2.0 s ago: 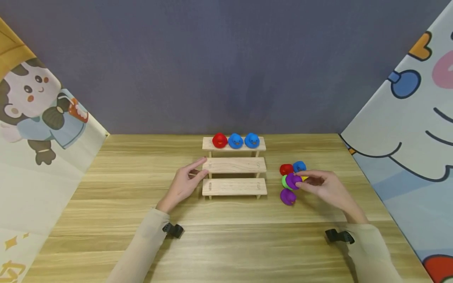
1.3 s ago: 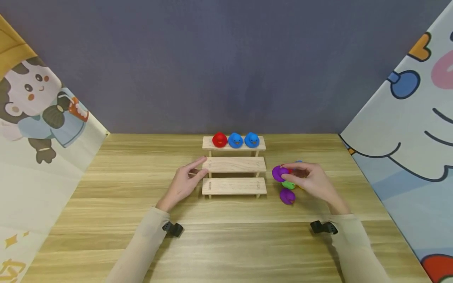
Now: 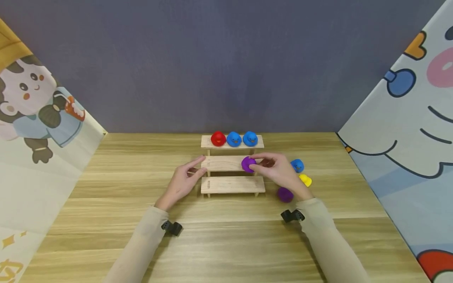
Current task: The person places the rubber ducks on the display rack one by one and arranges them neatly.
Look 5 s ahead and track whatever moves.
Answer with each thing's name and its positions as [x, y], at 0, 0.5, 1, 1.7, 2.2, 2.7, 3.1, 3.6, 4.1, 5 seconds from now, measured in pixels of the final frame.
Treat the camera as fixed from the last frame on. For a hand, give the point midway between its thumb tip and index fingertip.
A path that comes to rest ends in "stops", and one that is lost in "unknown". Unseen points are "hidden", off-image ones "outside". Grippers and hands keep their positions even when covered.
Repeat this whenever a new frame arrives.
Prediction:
purple rubber duck: [248, 164] [242, 162] [230, 161] [220, 162] stops
right hand: [252, 164] [244, 161] [232, 160] [220, 159] [217, 161] [224, 160] [237, 163] [257, 163] [273, 166] [297, 172]

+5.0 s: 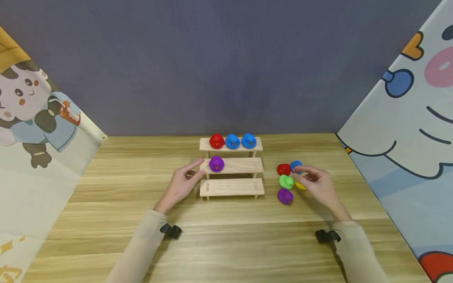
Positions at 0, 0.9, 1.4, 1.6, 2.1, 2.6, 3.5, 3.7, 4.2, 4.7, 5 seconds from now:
yellow rubber duck: [300, 185] [302, 183] [302, 184] [302, 183] [303, 181] [299, 175] [279, 166] [275, 164] [267, 163] [259, 162] [252, 162]
right hand: [297, 174] [305, 180] [305, 181] [306, 181] [308, 179] [305, 174] [284, 166] [280, 165] [270, 163] [261, 162] [254, 163]

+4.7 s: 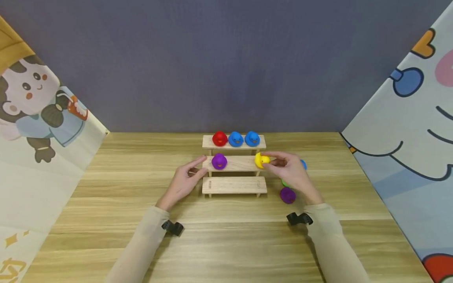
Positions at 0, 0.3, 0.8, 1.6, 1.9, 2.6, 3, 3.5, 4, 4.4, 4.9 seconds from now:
yellow rubber duck: [262, 160] [255, 160] [246, 160] [235, 161] stops
right hand: [264, 161] [257, 161] [248, 161] [235, 161] [235, 161] [239, 159] [250, 160] [262, 162] [275, 164] [287, 164] [305, 161]

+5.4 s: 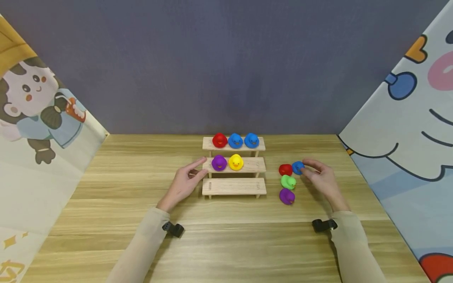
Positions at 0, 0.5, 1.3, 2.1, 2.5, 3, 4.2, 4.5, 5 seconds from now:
blue rubber duck: [298, 167] [299, 167] [301, 167] [296, 163] [288, 165] [277, 164] [257, 163] [255, 163] [252, 162]
right hand: [306, 165] [303, 166] [306, 164] [302, 161] [293, 163] [282, 163] [262, 162] [259, 162] [256, 161]

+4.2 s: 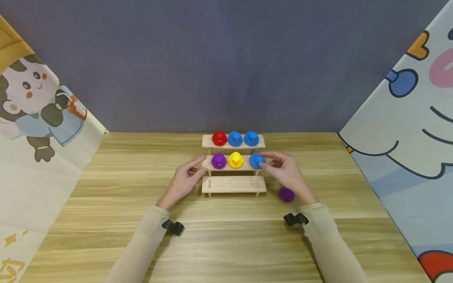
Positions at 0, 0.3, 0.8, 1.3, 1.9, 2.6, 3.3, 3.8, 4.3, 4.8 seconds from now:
right hand: [262, 160] [259, 160] [255, 159] [254, 159] [257, 157] [276, 164] [289, 181] [293, 190] [292, 195] [293, 195]

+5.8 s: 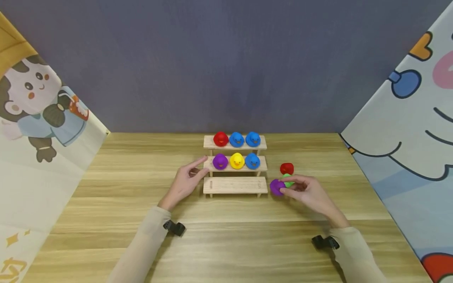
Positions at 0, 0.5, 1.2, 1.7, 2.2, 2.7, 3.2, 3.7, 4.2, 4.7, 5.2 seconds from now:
purple rubber duck: [277, 187] [268, 185] [252, 184] [241, 184] [232, 185] [225, 186] [223, 185] stops
right hand: [284, 188] [274, 185] [257, 184] [246, 184] [236, 186] [227, 186] [224, 185] [222, 185] [226, 186] [237, 185] [252, 183]

